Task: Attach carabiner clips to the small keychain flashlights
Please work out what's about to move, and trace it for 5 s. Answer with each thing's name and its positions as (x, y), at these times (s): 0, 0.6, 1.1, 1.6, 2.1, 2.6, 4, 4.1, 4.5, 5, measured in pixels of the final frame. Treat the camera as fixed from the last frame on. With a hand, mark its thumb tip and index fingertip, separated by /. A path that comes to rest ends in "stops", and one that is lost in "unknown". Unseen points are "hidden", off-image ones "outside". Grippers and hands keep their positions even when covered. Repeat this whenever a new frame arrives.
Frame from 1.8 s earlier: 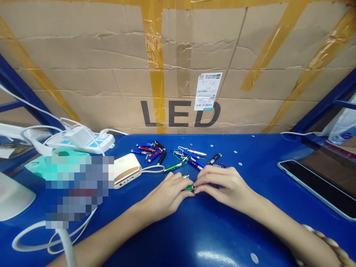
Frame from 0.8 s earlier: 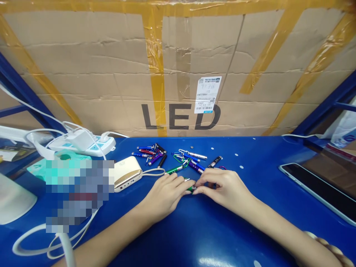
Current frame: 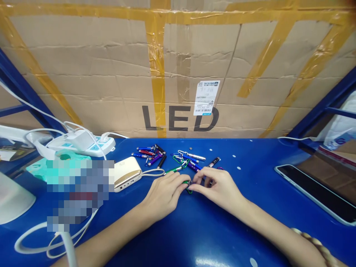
green keychain flashlight with clip: (185, 183) (186, 183) (183, 186) (186, 187) (180, 180) (179, 185) (184, 193) (189, 193) (188, 199) (188, 199)
green keychain flashlight: hidden hidden (186, 180) (180, 177) (175, 175) (170, 172) (181, 189) (180, 185) (174, 182) (174, 184)
green keychain flashlight with clip: (175, 170) (175, 170) (175, 170) (175, 170) (175, 170) (175, 170) (175, 170) (177, 170) (181, 176) (181, 177)
left hand: (185, 182)/(190, 182) (185, 182)/(190, 185) (187, 188)/(193, 179) (191, 188)/(196, 184) (184, 181)/(189, 178) (174, 170)/(177, 170) (183, 192)/(182, 193) (184, 189)/(181, 191) (178, 178)/(177, 182) (178, 180)/(177, 185)
right hand: (188, 185)/(194, 185) (195, 185)/(193, 182) (193, 185)/(193, 189) (188, 191)/(197, 196) (193, 174)/(195, 179) (207, 162)/(204, 162) (193, 176)/(185, 163) (192, 178)/(185, 166) (188, 179)/(183, 163) (184, 183)/(179, 165)

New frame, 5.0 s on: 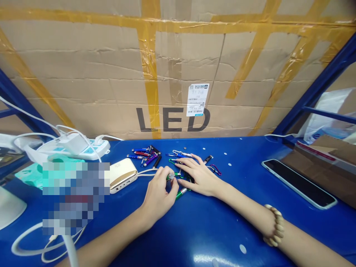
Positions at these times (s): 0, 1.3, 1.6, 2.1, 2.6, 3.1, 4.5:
green carabiner clip: (173, 161) (182, 167) (183, 168) (181, 174) (186, 173) (184, 177) (179, 175)
left hand: (173, 178)/(172, 182) (173, 175)/(170, 177) (172, 175)/(172, 174) (172, 175)/(171, 176) (172, 175)/(172, 176) (179, 179)/(176, 185) (178, 175)/(171, 180)
right hand: (178, 180)/(173, 165) (186, 171)/(187, 171) (186, 172)/(183, 168) (186, 178)/(190, 176) (188, 173)/(185, 172) (182, 178)/(183, 176) (191, 179)/(181, 178)

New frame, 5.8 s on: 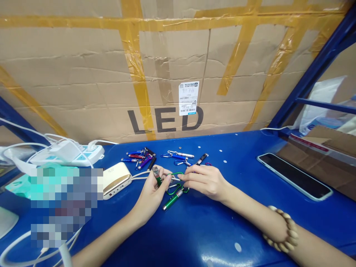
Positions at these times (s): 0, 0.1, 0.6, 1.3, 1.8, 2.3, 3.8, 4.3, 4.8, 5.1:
green keychain flashlight: (157, 177) (157, 176) (156, 178) (159, 182) (156, 181) (158, 182) (158, 183) (159, 184) (157, 183) (165, 185)
left hand: (173, 174)/(164, 179) (173, 174)/(163, 178) (173, 176)/(161, 178) (174, 180)/(164, 183) (173, 179)/(163, 182) (173, 180)/(170, 179) (169, 177)/(163, 183) (170, 178)/(163, 185) (172, 181)/(159, 182) (182, 191)/(167, 186)
right hand: (186, 180)/(185, 185) (185, 181)/(181, 184) (178, 178)/(171, 173) (175, 176)/(174, 178) (175, 179)/(176, 179) (179, 176)/(179, 173) (174, 186)/(176, 188) (176, 181)/(182, 188) (178, 179)/(177, 182) (180, 178)/(177, 178)

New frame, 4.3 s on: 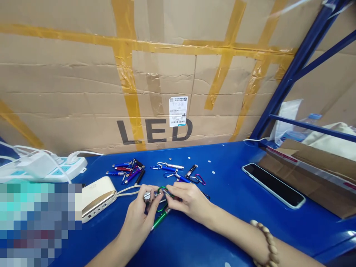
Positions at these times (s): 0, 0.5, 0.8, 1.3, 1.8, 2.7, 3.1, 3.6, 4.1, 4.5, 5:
green keychain flashlight: (147, 201) (144, 200) (152, 202) (144, 197) (145, 198) (146, 195) (148, 192) (148, 186) (147, 187) (149, 195) (144, 195)
green carabiner clip: (164, 191) (163, 192) (163, 192) (166, 187) (168, 184) (168, 184) (168, 184) (168, 184) (168, 184) (171, 183) (166, 201)
left hand: (159, 194)/(151, 202) (161, 197)/(147, 199) (171, 208)/(155, 202) (166, 198)/(147, 196) (165, 201)/(150, 197) (144, 174)/(150, 188) (153, 178)/(156, 185) (157, 182)/(160, 178) (155, 180)/(157, 179) (157, 188)/(160, 200) (160, 192)/(153, 197)
right hand: (164, 197)/(171, 204) (166, 195)/(166, 198) (168, 194)/(165, 193) (179, 177)/(175, 172) (162, 205)/(161, 198) (169, 184)/(169, 184) (170, 185)/(170, 187) (177, 178)/(177, 180) (180, 171)/(179, 173) (170, 186)/(172, 183) (164, 199)/(161, 197)

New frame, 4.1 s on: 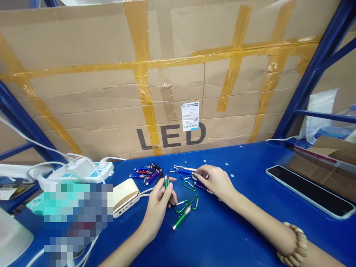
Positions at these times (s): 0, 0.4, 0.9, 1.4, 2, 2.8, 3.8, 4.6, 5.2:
green keychain flashlight: (167, 188) (170, 195) (165, 195) (178, 206) (179, 208) (181, 211) (186, 206) (184, 206) (177, 192)
green carabiner clip: (189, 185) (189, 185) (186, 201) (201, 219) (199, 221) (201, 227) (201, 211) hidden hidden
left hand: (174, 182)/(175, 181) (177, 188)/(180, 200) (180, 193)/(173, 197) (193, 202)/(185, 208) (192, 203)/(183, 214) (194, 206)/(185, 215) (190, 205)/(191, 211) (193, 211)/(188, 205) (174, 196)/(182, 186)
right hand: (196, 173)/(195, 176) (188, 189)/(190, 186) (183, 199)/(180, 198) (197, 205)/(189, 200) (193, 218)/(188, 215) (195, 214)/(200, 224) (201, 206)/(197, 209) (203, 194)/(197, 180) (203, 180)/(196, 176)

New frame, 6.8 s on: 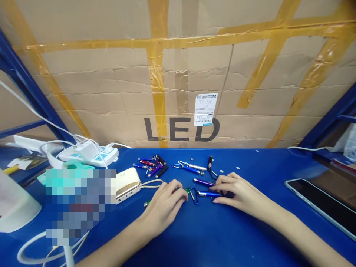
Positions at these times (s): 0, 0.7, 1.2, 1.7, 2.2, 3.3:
blue keychain flashlight with clip: (209, 194) (229, 180) (219, 194) (206, 198) stops
left hand: (181, 197)/(185, 201) (190, 204)/(195, 196) (186, 201)/(193, 198) (184, 201)/(193, 200) (184, 201)/(193, 201) (187, 205)/(195, 208)
right hand: (213, 199)/(209, 192) (233, 176)/(227, 173) (213, 196)/(207, 190) (227, 178)/(227, 176) (232, 188)/(224, 180) (216, 188)/(213, 182)

